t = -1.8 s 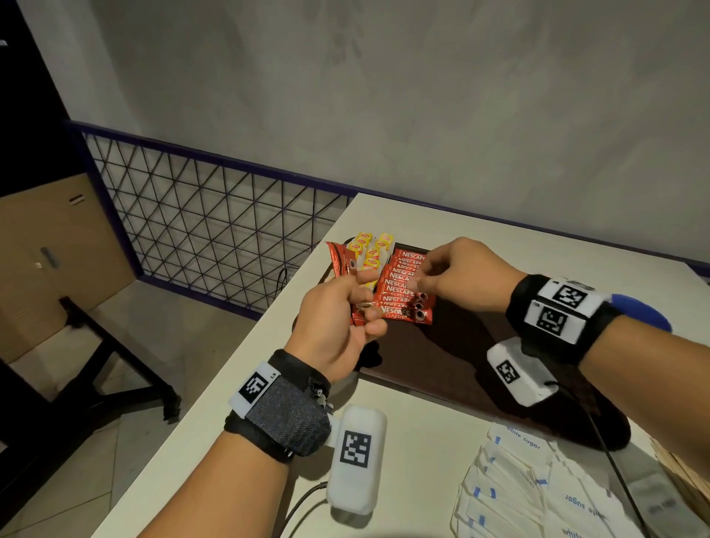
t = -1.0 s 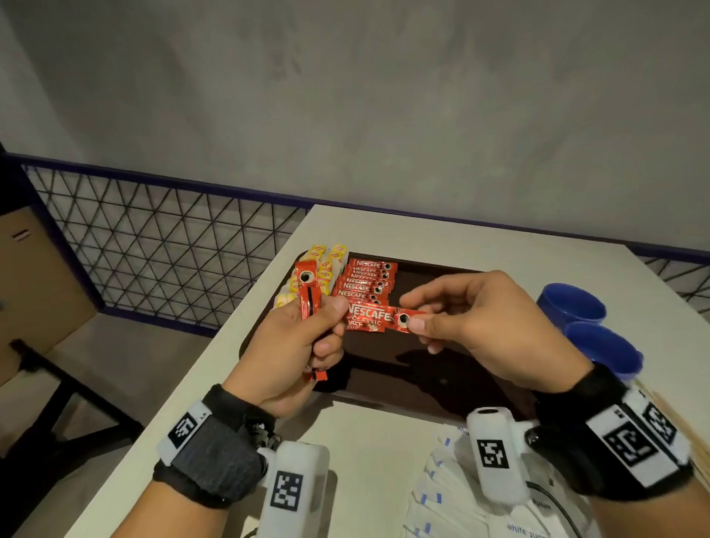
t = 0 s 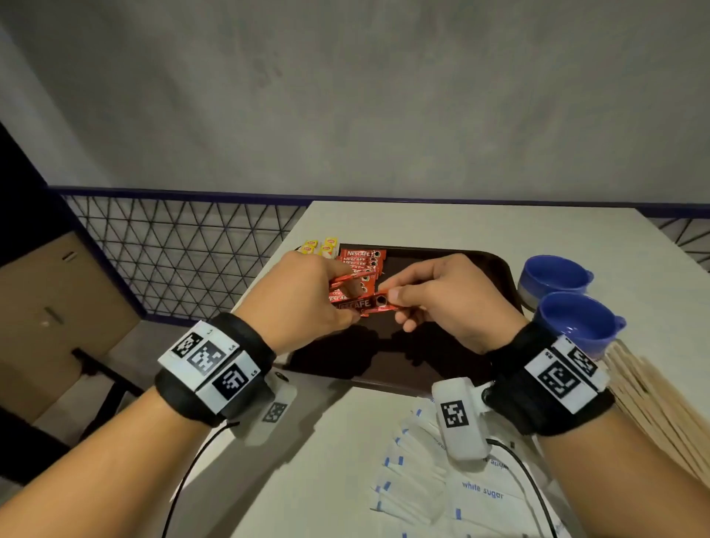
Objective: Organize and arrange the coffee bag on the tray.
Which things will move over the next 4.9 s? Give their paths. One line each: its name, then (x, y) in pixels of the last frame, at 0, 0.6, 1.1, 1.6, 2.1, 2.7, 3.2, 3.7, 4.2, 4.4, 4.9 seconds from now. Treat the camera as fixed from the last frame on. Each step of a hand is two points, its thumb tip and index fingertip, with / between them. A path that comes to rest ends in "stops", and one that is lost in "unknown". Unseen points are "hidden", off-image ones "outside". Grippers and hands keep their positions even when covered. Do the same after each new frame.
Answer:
bunch of red Nescafe sachets: (351, 277) (360, 282) (414, 248) (419, 258) (418, 258) (420, 257) (414, 262) (385, 305) (409, 305) (411, 301) (415, 297)
red Nescafe sachet: (364, 304) (382, 327) (341, 306) (346, 318) stops
red Nescafe sachet: hidden hidden hidden hidden hidden hidden hidden (375, 294) (370, 295) (342, 314) (343, 343)
left hand: (363, 315)/(363, 291) (377, 326)/(363, 318) (318, 309)/(311, 308) (346, 314)/(344, 307) (348, 317)/(344, 316) (349, 334)/(356, 320) (339, 324)/(348, 320) (370, 308)/(379, 296) (346, 303)/(350, 306) (333, 313)/(332, 317) (336, 333)/(336, 326)
right hand: (395, 296)/(384, 295) (361, 307)/(353, 264) (424, 237)/(422, 229) (429, 246)/(427, 239) (429, 246)/(425, 239) (430, 243)/(428, 235) (426, 252)/(422, 245) (393, 273)/(386, 254) (409, 261)/(406, 252) (414, 257)/(412, 252) (419, 251)/(417, 248)

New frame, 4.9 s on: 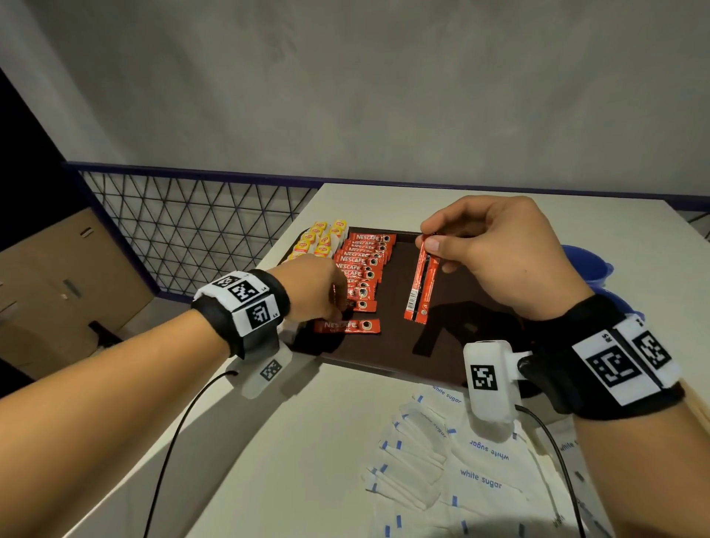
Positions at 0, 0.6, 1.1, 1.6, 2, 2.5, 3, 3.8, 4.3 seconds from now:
bunch of red Nescafe sachets: (423, 281) (421, 281) (420, 282) (417, 282) (396, 282) (376, 269) (361, 278) (347, 320) (339, 329)
red Nescafe sachet: (347, 326) (350, 329) (352, 316) (355, 317) (346, 312) stops
left hand: (340, 315)/(342, 309) (341, 319)/(343, 317) (343, 301)/(343, 298) (346, 319)/(335, 325) (360, 290)/(357, 297) (360, 282)/(356, 262) (330, 286)/(337, 269) (335, 317)/(344, 313) (335, 311)/(344, 303)
right hand: (429, 234)/(427, 230) (429, 232)/(427, 229) (427, 233)/(425, 230) (425, 234)/(423, 232) (418, 246)/(418, 240) (414, 258)/(398, 252) (391, 272)/(391, 264) (403, 249)/(403, 253) (404, 246)/(404, 250)

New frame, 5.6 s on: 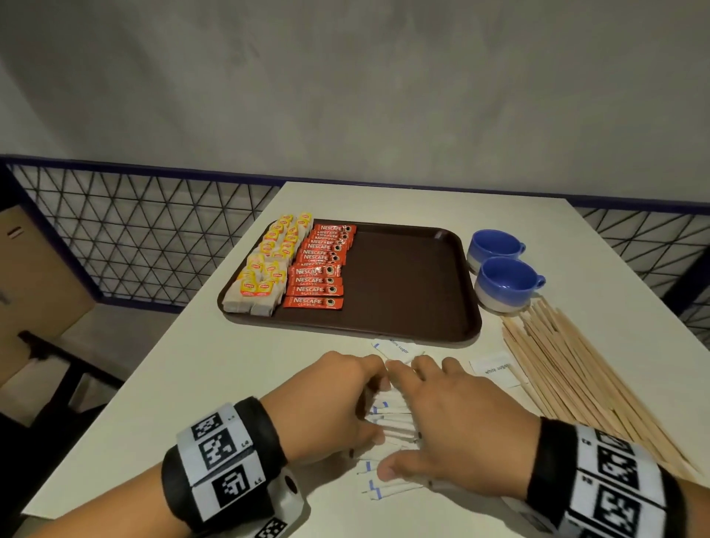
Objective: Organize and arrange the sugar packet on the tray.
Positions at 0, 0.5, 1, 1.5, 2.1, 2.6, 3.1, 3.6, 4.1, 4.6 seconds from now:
bunch of white sugar packets: (394, 413) (388, 399) (386, 333) (373, 297) (364, 283) (374, 294) (365, 309) (362, 321) (305, 298) (225, 249)
left hand: (385, 434)/(389, 390) (386, 458)/(389, 367) (382, 350)/(379, 318) (366, 317)/(348, 285) (347, 324)/(347, 308) (341, 345)/(362, 321) (340, 333)/(341, 307) (352, 294)/(375, 292) (317, 282)/(320, 259) (218, 227)/(239, 226)
right hand: (379, 475)/(385, 369) (399, 411)/(390, 387) (380, 363)/(380, 345) (366, 331)/(358, 299) (358, 279)/(357, 247) (387, 289)/(376, 265) (378, 309)/(364, 289) (361, 322)/(366, 281) (328, 282)/(336, 245) (341, 264)/(342, 264)

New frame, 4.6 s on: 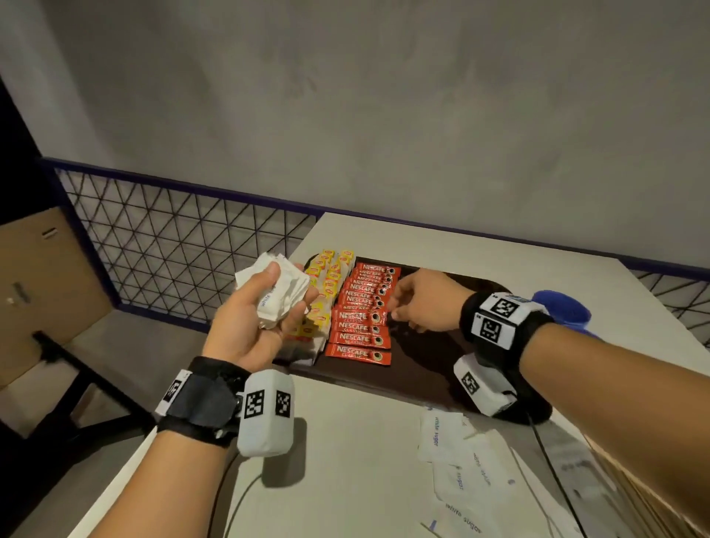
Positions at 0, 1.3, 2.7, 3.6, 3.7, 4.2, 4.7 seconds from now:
bunch of white sugar packets: (274, 288) (275, 295) (274, 296) (280, 297) (296, 302) (339, 321) (327, 313)
white sugar packet: hidden hidden hidden hidden hidden (360, 311) (374, 297)
left hand: (274, 267)/(293, 265) (279, 276)/(287, 274) (281, 278)/(287, 272) (286, 276)/(294, 272) (301, 279)/(308, 273) (345, 303)/(366, 296) (346, 302)/(344, 281)
right hand: (392, 315)/(393, 314) (390, 341)/(394, 335) (382, 299)/(380, 302) (388, 291)/(393, 299) (372, 280)/(375, 285) (363, 317)/(364, 299) (386, 284)/(380, 283)

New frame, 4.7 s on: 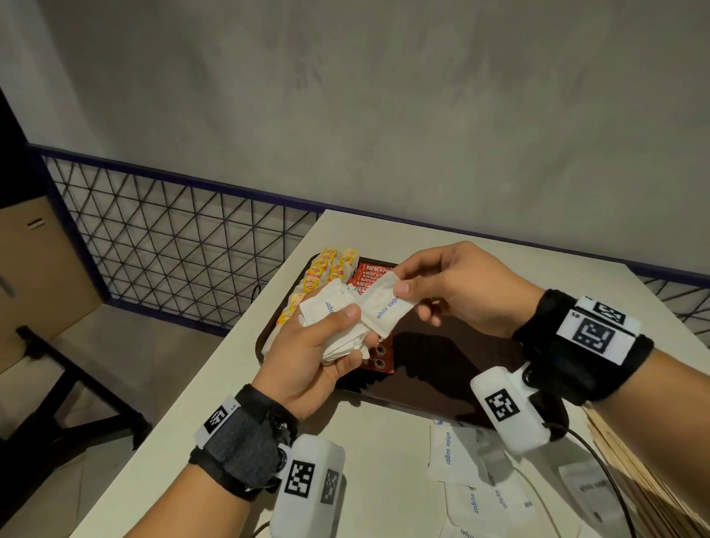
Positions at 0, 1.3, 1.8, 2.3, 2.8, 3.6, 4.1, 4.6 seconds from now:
white sugar packet: (385, 303) (439, 267) (422, 276) (421, 273) stops
white sugar packet: hidden hidden hidden hidden (375, 308) (387, 319) (419, 279) (425, 286)
left hand: (356, 309)/(353, 286) (355, 312)/(341, 285) (354, 311)/(352, 294) (364, 328)/(351, 290) (368, 322)/(356, 288) (373, 335)/(350, 284) (365, 326)/(345, 288) (364, 329)/(336, 288)
right hand: (400, 290)/(393, 288) (441, 256)/(443, 259) (424, 269)/(428, 265) (363, 279)/(367, 277) (388, 322)/(386, 317) (403, 335)/(385, 313) (424, 266)/(426, 273) (429, 287)/(432, 282)

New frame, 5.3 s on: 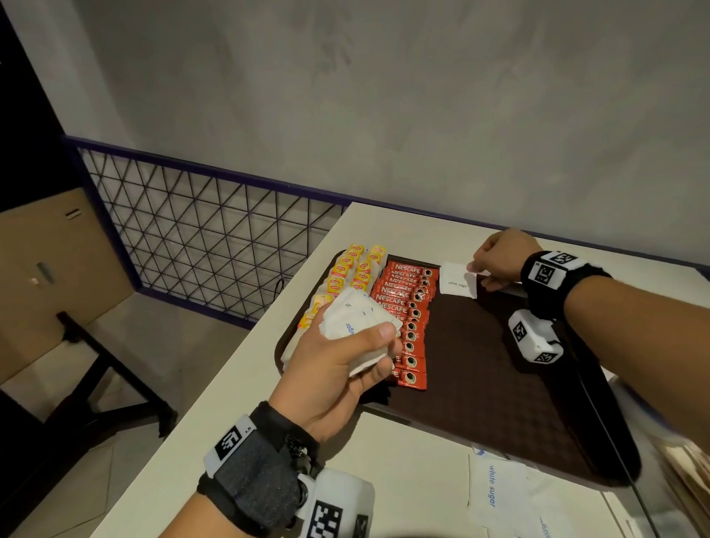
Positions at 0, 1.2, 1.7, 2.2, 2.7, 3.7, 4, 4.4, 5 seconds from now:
bunch of white sugar packets: (359, 327) (381, 348) (368, 337) (367, 338) (366, 336) (375, 337) (361, 338) (369, 346) (360, 333)
white sugar packet: hidden (421, 334) (429, 354) (474, 299) (458, 293) hidden hidden hidden hidden
white sugar packet: hidden hidden hidden hidden hidden (410, 320) (431, 328) (428, 326) (451, 307)
left hand: (393, 333)/(377, 295) (409, 342)/(412, 307) (412, 356)/(391, 305) (406, 340)/(385, 310) (400, 337)/(385, 306) (405, 343)/(397, 299) (389, 315)/(381, 311) (395, 317)/(389, 311) (400, 344)/(386, 315)
right hand: (471, 268)/(478, 265) (432, 336)/(434, 318) (432, 367)/(421, 345) (476, 292)/(482, 290) (457, 290)/(470, 288) (413, 332)/(411, 309) (434, 341)/(428, 319) (438, 339)/(432, 313) (454, 303)/(452, 287)

